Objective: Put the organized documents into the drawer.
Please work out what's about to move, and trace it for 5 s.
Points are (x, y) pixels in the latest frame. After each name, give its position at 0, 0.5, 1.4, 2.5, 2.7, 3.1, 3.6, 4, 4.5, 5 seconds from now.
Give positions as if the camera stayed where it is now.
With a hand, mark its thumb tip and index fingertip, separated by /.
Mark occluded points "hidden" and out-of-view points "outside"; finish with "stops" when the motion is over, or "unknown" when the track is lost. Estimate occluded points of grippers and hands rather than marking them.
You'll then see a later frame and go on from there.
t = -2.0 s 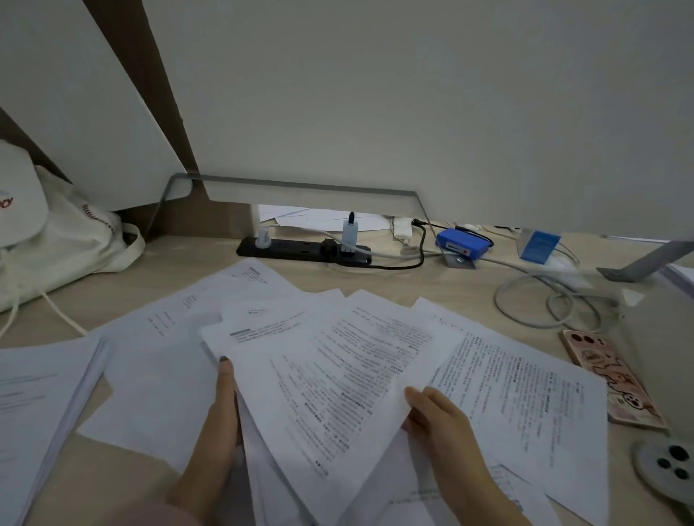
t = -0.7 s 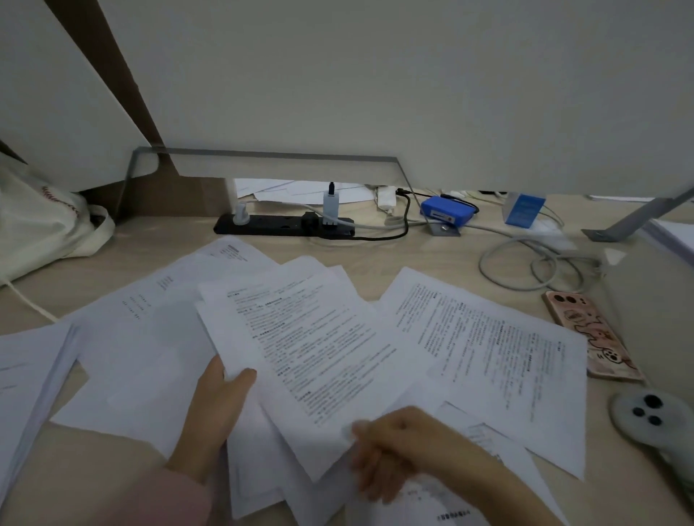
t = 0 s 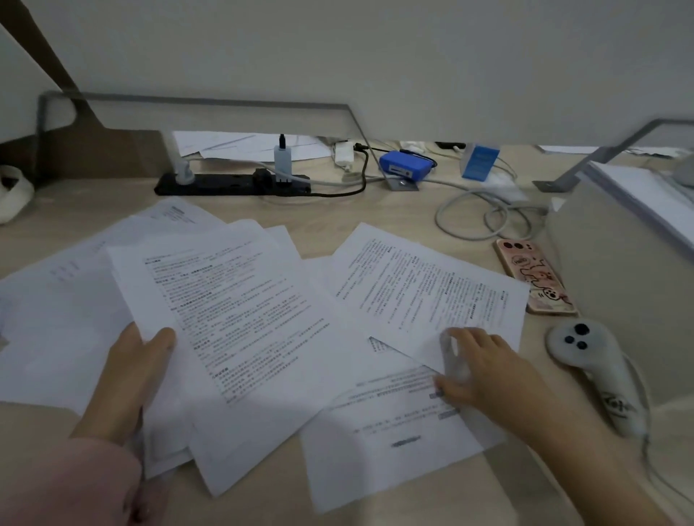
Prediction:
bundle of printed papers: (239, 342) (238, 341) (243, 339) (247, 333) (251, 338) (252, 347) (184, 373) (205, 416) (229, 417) (232, 416)
densely printed sheet: (423, 295) (397, 329) (423, 348) (422, 263) (411, 163) (381, 15) (281, 217) (289, 235) (279, 263) (195, 304)
printed sheet with shaded heading: (320, 271) (323, 274) (328, 279) (328, 269) (312, 231) (173, 107) (265, 358) (253, 351) (199, 340) (202, 240)
left hand: (173, 328)/(178, 311) (173, 328)/(173, 312) (173, 329)/(174, 314) (174, 329)/(180, 312) (170, 329)/(171, 305) (170, 339)/(144, 283) (145, 304)/(194, 315) (176, 324)/(174, 344) (168, 322)/(179, 338) (189, 329)/(200, 328)
right hand: (429, 370)/(443, 326) (392, 366)/(389, 368) (483, 316)/(483, 311) (493, 246)/(487, 240) (511, 161)/(501, 149) (497, 78)/(505, 63) (370, 212)/(362, 202) (376, 225)/(368, 218) (375, 259)/(366, 257) (272, 264)/(256, 223)

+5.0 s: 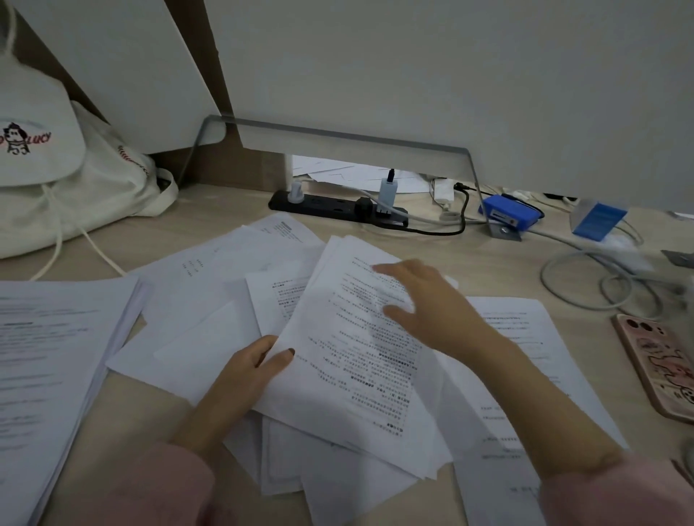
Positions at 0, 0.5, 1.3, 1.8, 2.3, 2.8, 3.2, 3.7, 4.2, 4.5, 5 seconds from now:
bundle of printed papers: (320, 445) (325, 404) (339, 379) (337, 381) (338, 373) (343, 375) (339, 373) (344, 368) (351, 405) (345, 430) (348, 383)
densely printed sheet: (358, 352) (365, 354) (339, 379) (337, 381) (338, 373) (343, 375) (339, 373) (339, 367) (345, 405) (327, 436) hidden
printed sheet with bold title: (515, 407) (515, 407) (515, 407) (515, 407) (515, 407) (509, 418) (516, 395) (513, 224) (404, 277) (359, 330) (336, 368)
left hand: (293, 346)/(303, 349) (281, 332)/(288, 350) (277, 344)/(287, 329) (274, 340)/(283, 329) (284, 343)/(264, 316) (280, 346)/(272, 315) (280, 344)/(273, 314) (282, 346)/(269, 315) (281, 332)/(290, 323) (251, 296)/(284, 315) (282, 346)/(276, 313)
right hand: (381, 301)/(371, 258) (347, 267)/(349, 263) (391, 311)/(393, 302) (397, 335)/(403, 309) (411, 335)/(408, 307) (440, 332)/(454, 285) (492, 266)/(488, 260) (593, 42)/(577, 52) (506, 246)/(501, 240) (464, 328)/(466, 329) (424, 400)/(420, 399)

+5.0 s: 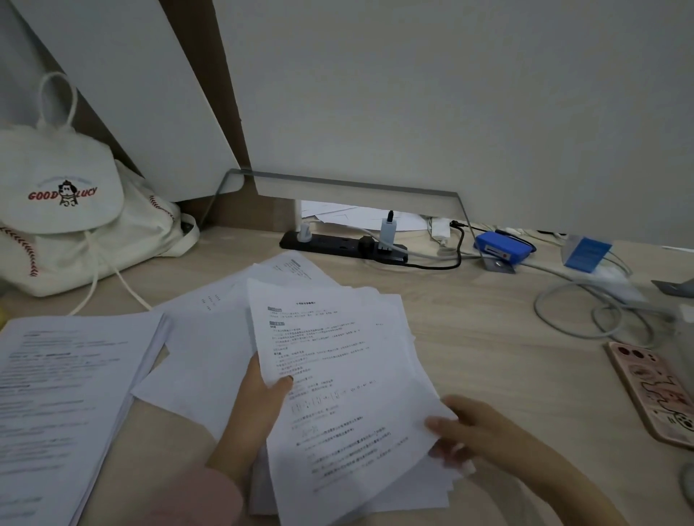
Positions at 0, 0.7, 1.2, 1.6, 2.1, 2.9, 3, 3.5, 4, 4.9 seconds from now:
bundle of printed papers: (352, 407) (351, 294) (341, 307) (342, 279) (357, 288) (349, 305) (355, 297) (192, 361) (53, 430) (49, 418)
printed sheet with bold title: (342, 390) (338, 304) (331, 317) (327, 288) (348, 297) (345, 309) (349, 296) (175, 366) (39, 434) (49, 418)
printed sheet with blank back: (211, 380) (211, 380) (211, 380) (211, 380) (211, 380) (211, 380) (211, 380) (211, 380) (211, 380) (324, 364)
left hand: (292, 373)/(286, 343) (286, 319)/(278, 289) (278, 309)/(261, 274) (287, 327)/(275, 299) (302, 295)/(287, 272) (236, 176)/(252, 215) (231, 136)/(257, 174) (16, 399)/(9, 377) outside (169, 378)/(162, 338)
right hand: (423, 422)/(420, 422) (428, 318)/(418, 288) (403, 310)/(392, 297) (388, 305)/(381, 288) (382, 322)/(376, 296) (379, 342)/(375, 318) (379, 333)/(378, 312) (185, 361)/(183, 343) (65, 445)/(70, 452) (250, 440)/(248, 390)

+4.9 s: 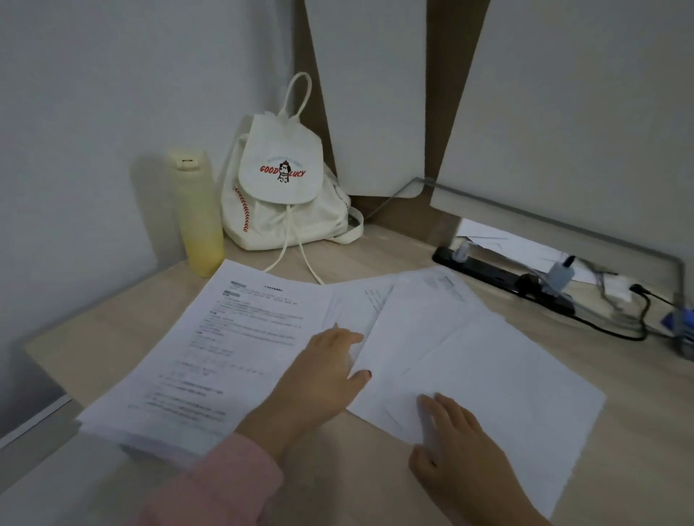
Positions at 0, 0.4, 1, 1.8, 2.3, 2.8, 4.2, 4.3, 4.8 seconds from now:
printed sheet with blank back: (504, 401) (586, 443) (687, 467) (666, 498) outside outside (619, 483) (611, 486) hidden
sheet with boxed text: (412, 336) (445, 372) (484, 405) (557, 353) (563, 422) (539, 412) (499, 385) (494, 386) (509, 370)
lightly printed sheet: (369, 304) (369, 304) (369, 304) (369, 304) (369, 304) (463, 349) (453, 340) (447, 341) (439, 309)
left hand: (371, 360)/(363, 320) (441, 422)/(393, 370) (428, 422)/(403, 379) (623, 401)/(636, 374) (547, 412)/(539, 389) (433, 399)/(430, 389) (445, 414)/(422, 366) (443, 412)/(424, 369) (434, 371)/(412, 346)
right hand: (418, 445)/(415, 394) (515, 464)/(489, 448) outside/(693, 450) (612, 525)/(604, 487) (638, 505)/(625, 470) (621, 511)/(623, 474) (570, 427)/(579, 425) (566, 427)/(574, 424) (577, 408)/(557, 388)

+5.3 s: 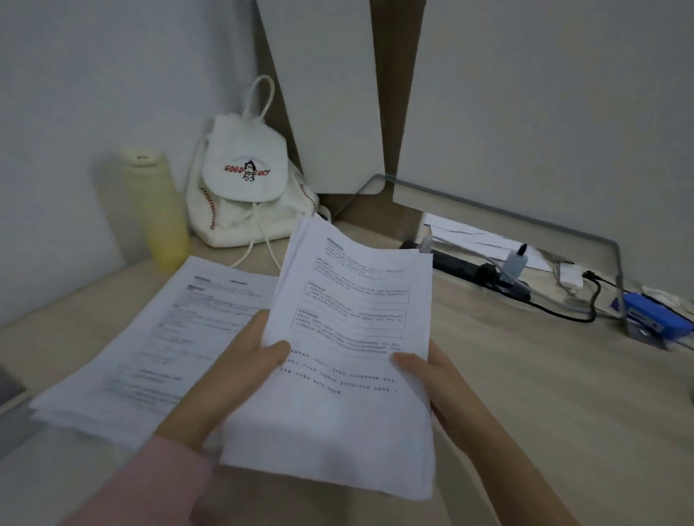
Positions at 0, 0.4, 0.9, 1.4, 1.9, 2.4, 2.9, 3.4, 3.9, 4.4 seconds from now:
thick stack of documents: (108, 428) (108, 428) (146, 358) (253, 392) (488, 328) (515, 320) (507, 316) (487, 334) (453, 381) (455, 380)
sheet with boxed text: (342, 358) (208, 341) (206, 360) (293, 389) (448, 328) (454, 336) (455, 326) (444, 341) (424, 389) (424, 406)
left hand: (290, 343)/(298, 312) (132, 325)/(149, 290) (141, 363)/(133, 334) (220, 377)/(213, 364) (392, 310)/(379, 269) (403, 270)/(381, 226) (519, 213)/(514, 213) (360, 288)/(355, 289) (348, 384)/(351, 346) (336, 389)/(341, 360)
right hand: (388, 351)/(385, 322) (260, 347)/(260, 327) (263, 367)/(249, 364) (329, 386)/(329, 357) (503, 349)/(492, 306) (499, 341)/(490, 310) (516, 337)/(493, 328) (541, 364)/(540, 330) (507, 409)/(506, 369) (526, 417)/(507, 378)

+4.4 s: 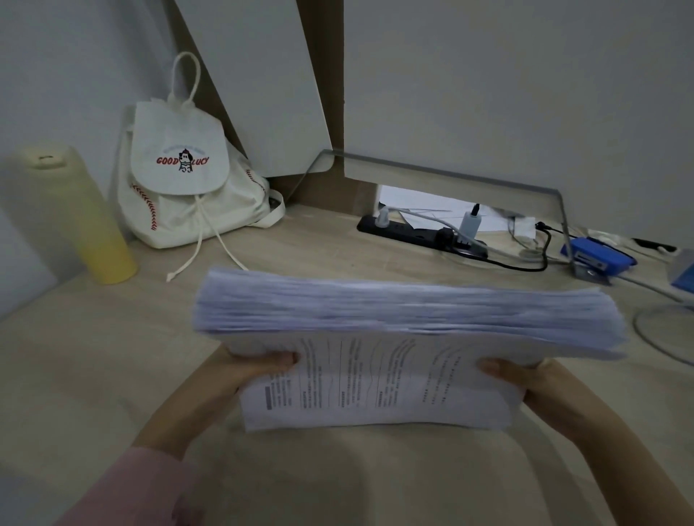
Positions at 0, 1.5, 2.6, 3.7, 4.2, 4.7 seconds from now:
thick stack of documents: (396, 352) (393, 278) (399, 334) (395, 365) (385, 340) (394, 353)
sheet with boxed text: (385, 380) (393, 284) (398, 334) (390, 365) (381, 353) (383, 372)
left hand: (289, 379)/(300, 347) (306, 276)/(306, 240) (314, 274)/(330, 265) (288, 305)/(291, 292) (277, 338)/(276, 313) (274, 369)/(283, 342)
right hand: (482, 374)/(465, 338) (469, 306)/(459, 288) (474, 299)/(466, 266) (475, 359)/(469, 312) (471, 358)/(474, 313) (473, 374)/(470, 330)

